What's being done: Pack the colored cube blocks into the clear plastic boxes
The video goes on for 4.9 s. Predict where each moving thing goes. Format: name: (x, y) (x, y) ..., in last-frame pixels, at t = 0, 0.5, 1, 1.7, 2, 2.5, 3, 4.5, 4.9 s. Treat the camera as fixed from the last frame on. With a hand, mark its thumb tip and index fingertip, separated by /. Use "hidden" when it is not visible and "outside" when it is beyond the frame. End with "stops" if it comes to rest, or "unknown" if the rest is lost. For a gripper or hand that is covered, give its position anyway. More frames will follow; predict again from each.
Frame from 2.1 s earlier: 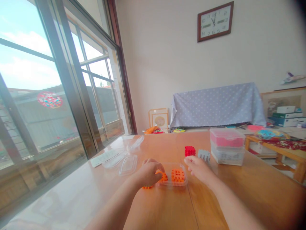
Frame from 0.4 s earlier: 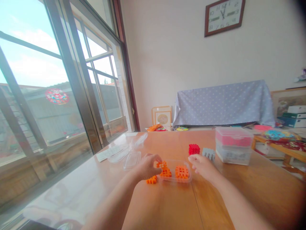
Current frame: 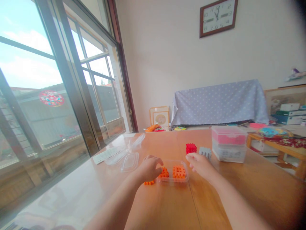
orange waffle block: (149, 182) (149, 180) (149, 177) (156, 163) (161, 168) (163, 170) (162, 170) hidden hidden
orange waffle block: (149, 184) (149, 184) (149, 184) (149, 184) (149, 184) (149, 184) (149, 177) (162, 168) (161, 167)
left hand: (162, 170)/(165, 167) (167, 171)/(169, 175) (147, 180)/(150, 167) (153, 170)/(156, 160) (158, 172)/(162, 164) (158, 169)/(162, 172) (146, 183)/(150, 172) (162, 173)/(163, 165) (158, 172)/(164, 167)

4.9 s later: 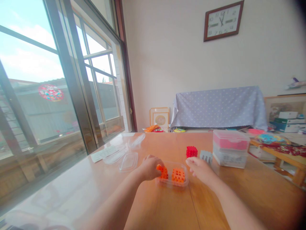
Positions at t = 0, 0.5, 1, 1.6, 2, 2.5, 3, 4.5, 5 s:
clear plastic lid: (129, 162) (129, 162) (129, 162) (127, 161) (128, 159) (138, 148) (159, 162) (166, 169) (165, 169)
left hand: (158, 174)/(164, 169) (158, 172)/(163, 170) (152, 168)/(155, 166) (137, 163)/(127, 158) (134, 164)/(129, 159) (127, 151)/(138, 154) (142, 153)/(154, 163) (153, 167)/(154, 169) (155, 166)/(152, 170)
right hand: (187, 161)/(186, 162) (187, 161)/(186, 163) (184, 167)/(184, 166) (183, 164)/(183, 166) (184, 163)/(184, 167) (188, 158)/(188, 160) (179, 160)/(178, 156) (181, 165)/(180, 162) (181, 165)/(180, 166)

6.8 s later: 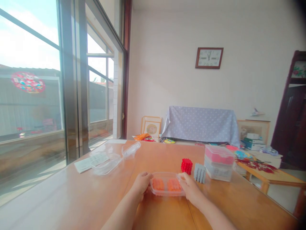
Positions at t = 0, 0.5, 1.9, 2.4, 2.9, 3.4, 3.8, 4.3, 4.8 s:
clear plastic box: (166, 186) (165, 187) (233, 189) (231, 187) (231, 187) (229, 187) stops
clear plastic lid: (166, 182) (165, 182) (234, 184) (231, 182) stops
right hand: (179, 179)/(177, 180) (173, 184)/(171, 178) (237, 195)/(226, 190) (237, 195)/(225, 186) (239, 199)/(225, 183) (193, 186)/(188, 176) (168, 188)/(164, 180) (167, 189)/(163, 184) unknown

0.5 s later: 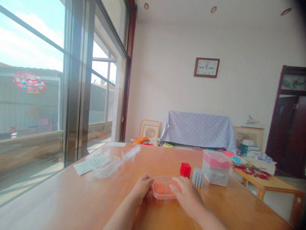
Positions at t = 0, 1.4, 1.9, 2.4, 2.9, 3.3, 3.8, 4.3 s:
clear plastic box: (165, 190) (231, 193) (228, 192) stops
clear plastic lid: (165, 185) (231, 188) (229, 186) stops
left hand: (155, 178)/(153, 182) (161, 179)/(157, 184) (161, 179)/(157, 184) (160, 180)/(156, 183) (158, 181)/(155, 183) (147, 174)/(145, 176) (143, 168)/(141, 168) (134, 163)/(132, 155)
right hand: (174, 187)/(172, 181) (234, 199)/(224, 194) (234, 199)/(223, 190) (236, 203)/(223, 187) (193, 189)/(187, 179) (169, 191)/(164, 184) (168, 193)/(163, 188) unknown

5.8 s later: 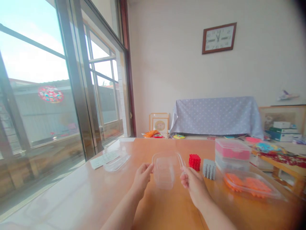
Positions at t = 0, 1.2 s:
clear plastic box: (167, 172) (173, 173)
clear plastic lid: (168, 166) (141, 161)
left hand: (154, 164)/(153, 169) (167, 180)/(166, 184)
right hand: (184, 167)/(182, 171) (187, 171)/(187, 166)

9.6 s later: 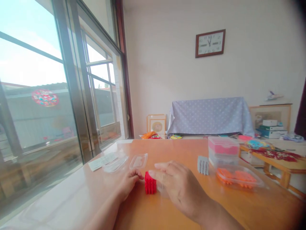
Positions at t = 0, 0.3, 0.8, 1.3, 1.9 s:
clear plastic box: (165, 185) (165, 185) (175, 180) (174, 182) (174, 183)
right hand: (161, 179)/(148, 171) (175, 175)/(165, 168) (187, 166)/(185, 166) (186, 167)/(184, 169) (186, 166)/(184, 169)

